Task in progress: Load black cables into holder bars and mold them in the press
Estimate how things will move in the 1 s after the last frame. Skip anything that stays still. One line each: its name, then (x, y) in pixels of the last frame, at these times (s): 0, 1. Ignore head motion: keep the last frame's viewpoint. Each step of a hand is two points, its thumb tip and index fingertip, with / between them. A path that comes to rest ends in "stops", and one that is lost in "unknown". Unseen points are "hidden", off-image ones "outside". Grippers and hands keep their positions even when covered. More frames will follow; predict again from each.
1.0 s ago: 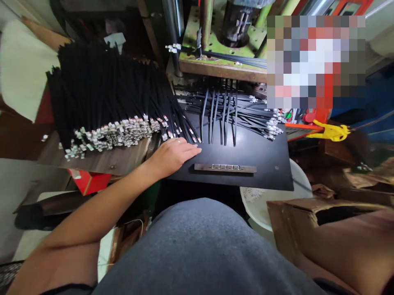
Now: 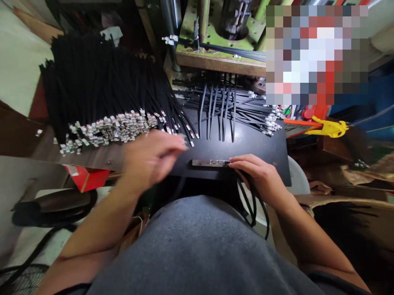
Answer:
bunch of flat black cables: (249, 201) (239, 192)
left hand: (178, 150)/(184, 150) (191, 143)/(199, 141)
right hand: (239, 169)/(230, 170) (245, 169)/(239, 171)

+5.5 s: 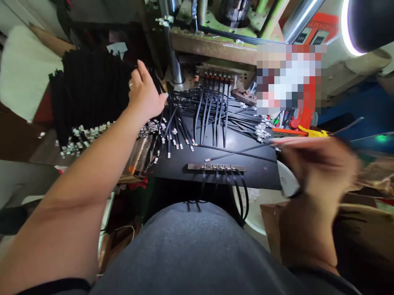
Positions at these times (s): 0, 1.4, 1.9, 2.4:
bunch of flat black cables: (212, 115) (212, 115) (209, 117) (208, 124)
left hand: (168, 93)/(144, 64) (157, 121)/(163, 117) (190, 90)/(187, 90) unknown
right hand: (280, 143)/(270, 140) (242, 102)/(235, 101) (228, 63)/(225, 67) (245, 95)/(239, 91)

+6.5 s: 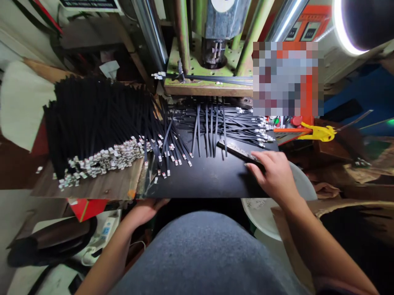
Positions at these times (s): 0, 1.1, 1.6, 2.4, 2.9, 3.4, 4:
slotted metal holder bar: (244, 155) (215, 181) (215, 181) (216, 178) (221, 180) (216, 179) (216, 180)
bunch of flat black cables: hidden (174, 154) (151, 182) (202, 200) (212, 202) (209, 206) (213, 205)
left hand: (167, 199)/(169, 197) (167, 179)/(167, 157) (120, 206)/(122, 209) (208, 182)/(217, 178) (208, 188)/(220, 184) (204, 187)/(208, 186) (203, 183)/(208, 182)
right hand: (250, 167)/(250, 160) (223, 153)/(221, 153) unknown

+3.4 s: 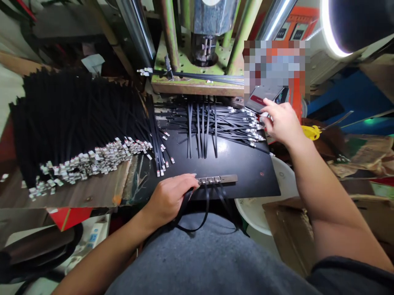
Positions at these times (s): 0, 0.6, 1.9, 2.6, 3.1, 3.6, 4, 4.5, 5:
slotted metal holder bar: hidden hidden (199, 86) (199, 86) (202, 84) (242, 148) (230, 154) (236, 155) (242, 156)
bunch of flat black cables: (202, 129) (202, 129) (202, 129) (202, 129) (195, 134) (232, 173) (217, 170) (220, 163) (221, 122)
left hand: (195, 190)/(199, 188) (193, 186)/(199, 184) (160, 174)/(158, 168) (165, 140)/(173, 131) (184, 84)/(185, 77) (232, 138)/(232, 138) (219, 149)/(217, 146) (231, 162)/(225, 174) (201, 117)/(201, 117)
right hand: (264, 119)/(259, 112) (272, 119)/(261, 116) (234, 186)/(228, 188) (229, 123)/(222, 119) (219, 90)/(217, 90) (252, 146)/(248, 148) (296, 161)/(296, 158) (234, 154)/(220, 146) (249, 132)/(245, 123)

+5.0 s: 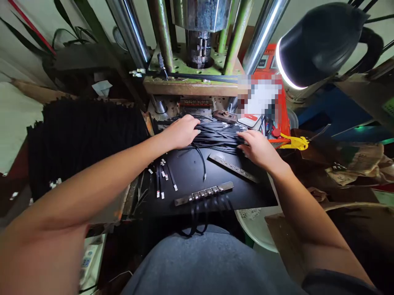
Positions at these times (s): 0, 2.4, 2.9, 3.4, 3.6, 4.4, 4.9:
slotted metal holder bar: (233, 167) (233, 167) (233, 167) (248, 179) (221, 195) (211, 189) (211, 186)

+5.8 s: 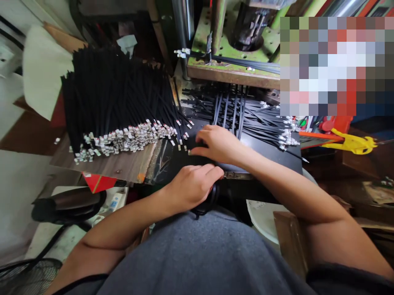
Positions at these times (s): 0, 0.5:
right hand: (196, 154)/(202, 145) (267, 157)/(263, 154)

